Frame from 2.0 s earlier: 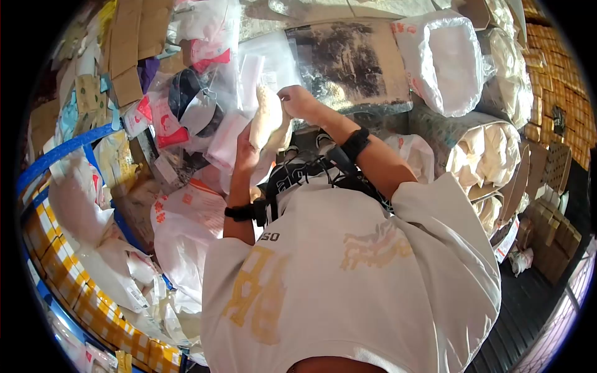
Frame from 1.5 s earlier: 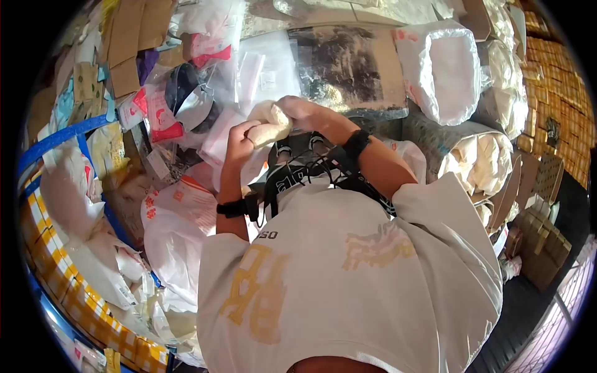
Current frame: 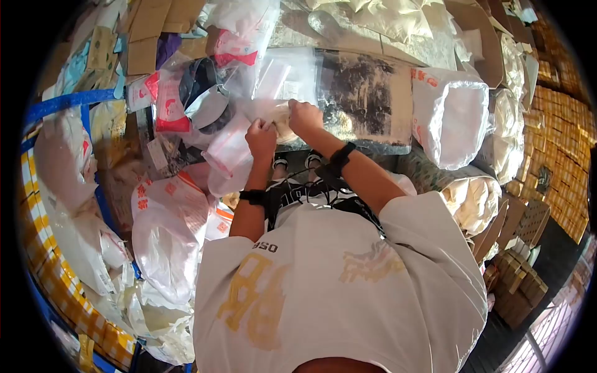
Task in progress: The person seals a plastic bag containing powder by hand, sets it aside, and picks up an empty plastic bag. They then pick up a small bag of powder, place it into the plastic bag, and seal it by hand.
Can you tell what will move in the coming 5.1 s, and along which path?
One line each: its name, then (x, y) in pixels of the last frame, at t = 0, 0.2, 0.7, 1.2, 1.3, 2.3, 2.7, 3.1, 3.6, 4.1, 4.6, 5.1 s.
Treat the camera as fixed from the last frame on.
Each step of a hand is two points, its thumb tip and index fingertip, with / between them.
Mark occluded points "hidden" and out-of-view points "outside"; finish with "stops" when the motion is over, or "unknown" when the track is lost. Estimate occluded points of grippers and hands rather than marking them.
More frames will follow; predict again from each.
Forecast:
left hand: (272, 123)/(267, 126) (270, 124)/(266, 128) (267, 124)/(258, 126) (273, 120)/(264, 120) (271, 120)/(264, 118) (257, 127)/(255, 126) (268, 133)/(262, 133) (270, 125)/(266, 125) (259, 127)/(257, 123) (261, 129)/(256, 124) (267, 133)/(269, 128) (266, 140)/(271, 136)
right hand: (293, 114)/(295, 109) (292, 115)/(293, 111) (290, 117)/(293, 109) (303, 108)/(303, 104) (301, 106)/(302, 101) (305, 105)/(305, 98) (304, 107)/(307, 99) (302, 106)/(299, 106) (302, 101)/(302, 100) (305, 101)/(304, 95) (305, 93)/(303, 91) (317, 100)/(311, 98)

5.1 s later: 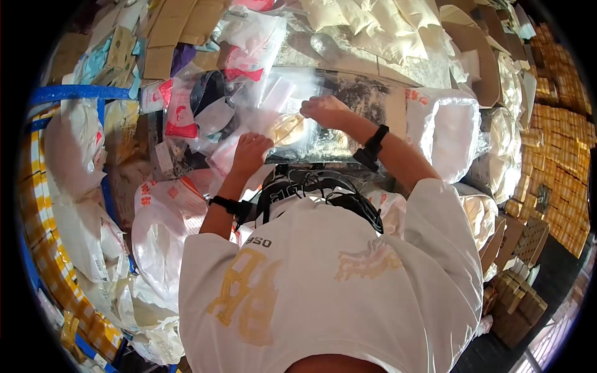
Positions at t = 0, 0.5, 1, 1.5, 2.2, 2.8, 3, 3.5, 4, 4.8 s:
left hand: (265, 149)/(270, 145) (257, 142)/(258, 139) (260, 141)/(257, 142) (257, 137)/(256, 135) (245, 140)/(247, 140) (269, 144)/(265, 138) (267, 134)/(264, 133) (258, 129)/(255, 135) (263, 130)/(259, 128) (264, 116)/(266, 123)
right hand: (313, 116)/(308, 114) (309, 116)/(305, 116) (308, 117)/(306, 116) (310, 118)/(308, 118) (310, 121)/(306, 121) (302, 122)/(302, 120) (299, 117)/(300, 115) (296, 115)/(296, 114) (295, 111)/(292, 112) (288, 117)/(286, 119)

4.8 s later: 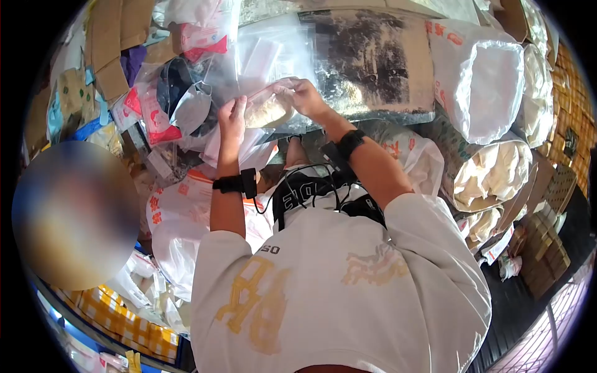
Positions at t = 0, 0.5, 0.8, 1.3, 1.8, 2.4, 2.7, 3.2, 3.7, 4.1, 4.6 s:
clear zip bag of beige powder: (269, 106) (268, 105) (269, 102) (271, 103) (275, 102) (271, 100) (276, 102) (274, 99) stops
left hand: (243, 96)/(249, 102) (240, 92)/(249, 97) (249, 100)/(251, 104) (255, 93)/(256, 105) (275, 87)/(265, 89) (264, 79)/(261, 90) (275, 79)/(268, 87) (271, 78)/(264, 88) (272, 78)/(267, 87) (270, 77)/(268, 83) (274, 76)/(271, 77)
right hand: (275, 89)/(273, 90) (278, 75)/(269, 80) (283, 76)/(275, 84) (285, 73)/(278, 85) (284, 68)/(276, 83) (282, 68)/(274, 74) (281, 67)/(275, 75) (281, 67)/(276, 78) (283, 70)/(278, 77) (282, 71)/(277, 77) (286, 75)/(281, 82)

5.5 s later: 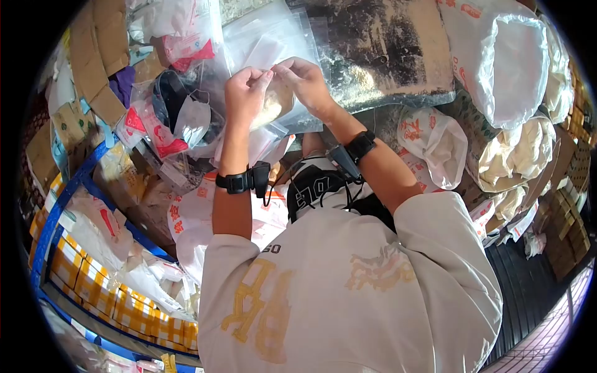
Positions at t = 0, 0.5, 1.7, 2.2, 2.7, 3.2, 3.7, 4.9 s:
left hand: (270, 73)/(268, 78) (268, 70)/(266, 77) (258, 79)/(254, 85) (254, 77)/(257, 80) (255, 78)/(252, 84) (256, 80)/(252, 86) (254, 83)/(249, 88) (257, 82)/(255, 83)
right hand: (279, 68)/(273, 71) (275, 66)/(272, 70) (266, 68)/(265, 72) (260, 70)/(258, 76) (265, 69)/(258, 73) (263, 72)/(261, 76) (263, 72)/(261, 74) (266, 66)/(261, 75)

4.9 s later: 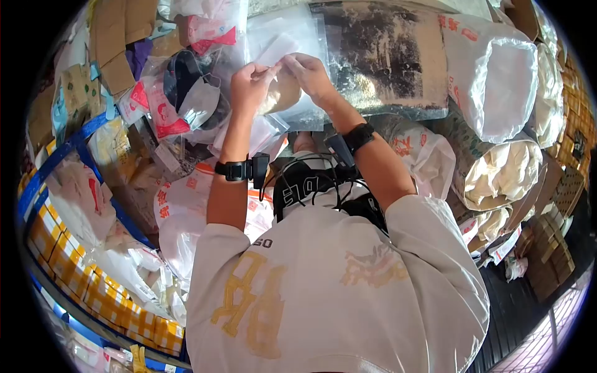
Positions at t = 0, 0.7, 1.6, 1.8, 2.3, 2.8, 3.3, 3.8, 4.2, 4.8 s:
clear zip bag of beige powder: (281, 90) (281, 91) (276, 90) (276, 89) (276, 86) (269, 84) (263, 83) (265, 83) (261, 86) (266, 87)
left hand: (274, 70)/(271, 71) (275, 69)/(270, 73) (267, 70)/(262, 73) (269, 68)/(263, 72) (276, 60)/(272, 62) (243, 87)/(240, 91) (251, 91)/(245, 86) (238, 88)/(243, 86) (228, 98)/(230, 94) (241, 110)/(241, 108)
right hand: (286, 58)/(279, 65) (282, 61)/(280, 65) (273, 64)/(273, 67) (274, 62)/(272, 64) (280, 55)/(281, 58) (280, 52)/(280, 61) (281, 48)/(273, 58) (282, 43)/(274, 54) (281, 47)/(275, 59) (282, 52)/(277, 62)

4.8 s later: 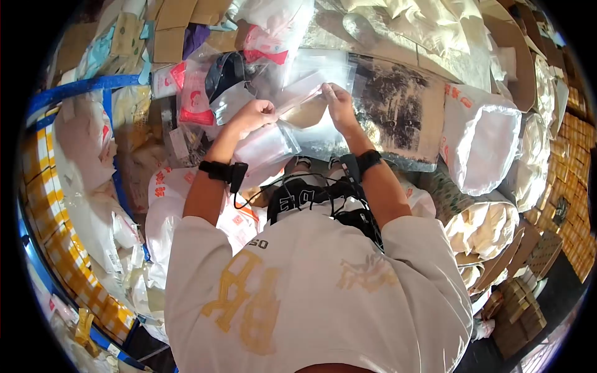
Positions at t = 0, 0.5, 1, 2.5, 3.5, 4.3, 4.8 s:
left hand: (276, 119)/(276, 118) (271, 110)/(270, 113) (267, 110)/(266, 109) (269, 111)/(265, 109) (275, 112)/(271, 109) (271, 112)/(272, 109) (276, 119)/(277, 116)

